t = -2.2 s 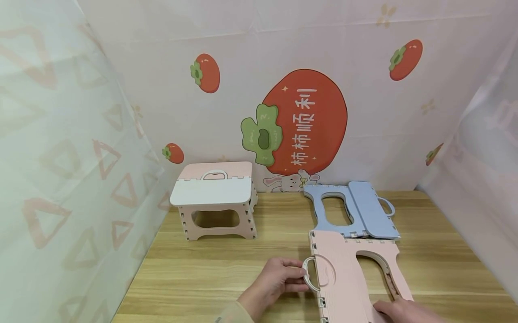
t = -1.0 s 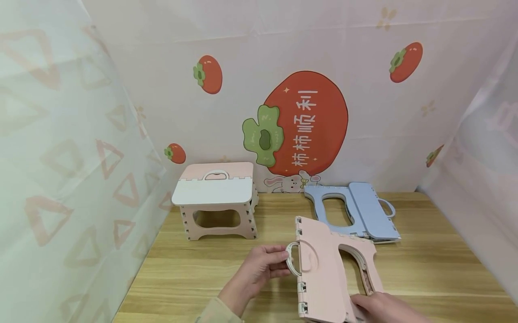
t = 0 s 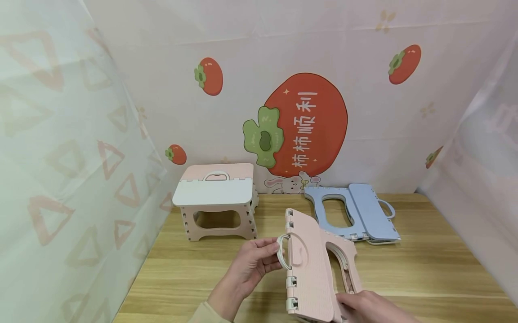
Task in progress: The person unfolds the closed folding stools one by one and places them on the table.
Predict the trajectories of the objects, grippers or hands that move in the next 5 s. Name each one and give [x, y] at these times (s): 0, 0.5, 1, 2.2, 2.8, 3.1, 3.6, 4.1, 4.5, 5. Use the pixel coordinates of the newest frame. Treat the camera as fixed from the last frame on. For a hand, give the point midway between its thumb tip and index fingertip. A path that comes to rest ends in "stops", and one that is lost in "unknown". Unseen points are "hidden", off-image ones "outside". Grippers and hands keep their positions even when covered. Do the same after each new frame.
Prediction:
pink and white folding stool: [317, 266] [311, 265] [305, 264] [296, 265] [293, 265] [291, 265] [288, 259] [292, 250] [295, 248] [301, 245]
left hand: [278, 246] [275, 243] [271, 242] [266, 241] [265, 240] [263, 241] [260, 233] [265, 225] [270, 222] [278, 218]
right hand: [333, 320] [326, 322] [320, 322] outside outside outside [303, 313] [306, 301] [307, 296] [308, 293]

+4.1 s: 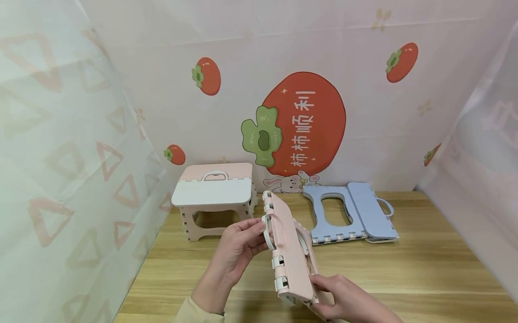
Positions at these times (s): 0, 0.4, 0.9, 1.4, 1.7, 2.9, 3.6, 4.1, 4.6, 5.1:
pink and white folding stool: [290, 249] [294, 247] [299, 244] [302, 242] [303, 240] [304, 237] [309, 237] [312, 237] [315, 237] [318, 237]
left hand: [263, 225] [268, 221] [276, 217] [280, 213] [282, 211] [289, 207] [289, 218] [298, 244] [308, 262] [311, 268]
right hand: [304, 300] [305, 294] [306, 291] [308, 289] [308, 287] [305, 281] [308, 279] [310, 278] [313, 276] [315, 278]

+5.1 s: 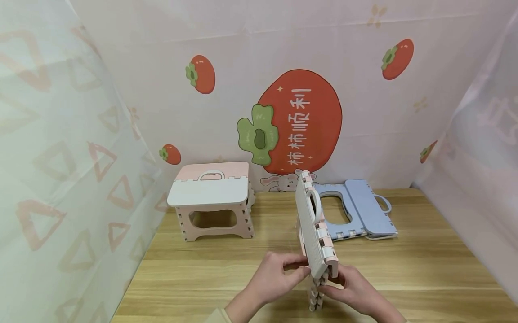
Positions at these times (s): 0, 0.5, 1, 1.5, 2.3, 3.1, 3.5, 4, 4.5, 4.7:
right hand: [313, 277] [313, 276] [313, 277] [313, 276] [315, 275] [316, 276] [318, 274] [321, 273] [326, 270] [327, 270]

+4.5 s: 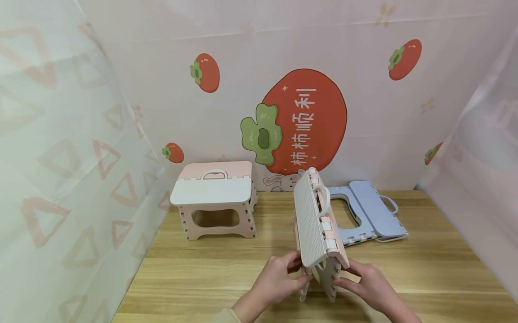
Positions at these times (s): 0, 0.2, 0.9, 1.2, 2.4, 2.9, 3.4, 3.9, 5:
left hand: [307, 268] [306, 267] [305, 265] [303, 264] [302, 263] [300, 262] [299, 261] [297, 261] [294, 261]
right hand: [329, 272] [330, 271] [335, 270] [337, 270] [342, 267] stops

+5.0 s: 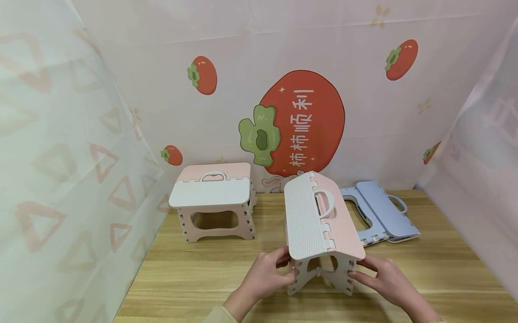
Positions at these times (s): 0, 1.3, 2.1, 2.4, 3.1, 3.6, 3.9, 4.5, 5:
left hand: [294, 263] [292, 263] [289, 263] [289, 263] [288, 263] [290, 263] [286, 259] [274, 246] [272, 230]
right hand: [346, 267] [346, 267] [344, 267] [343, 267] [343, 268] [343, 268] [344, 267] [358, 253] [365, 240]

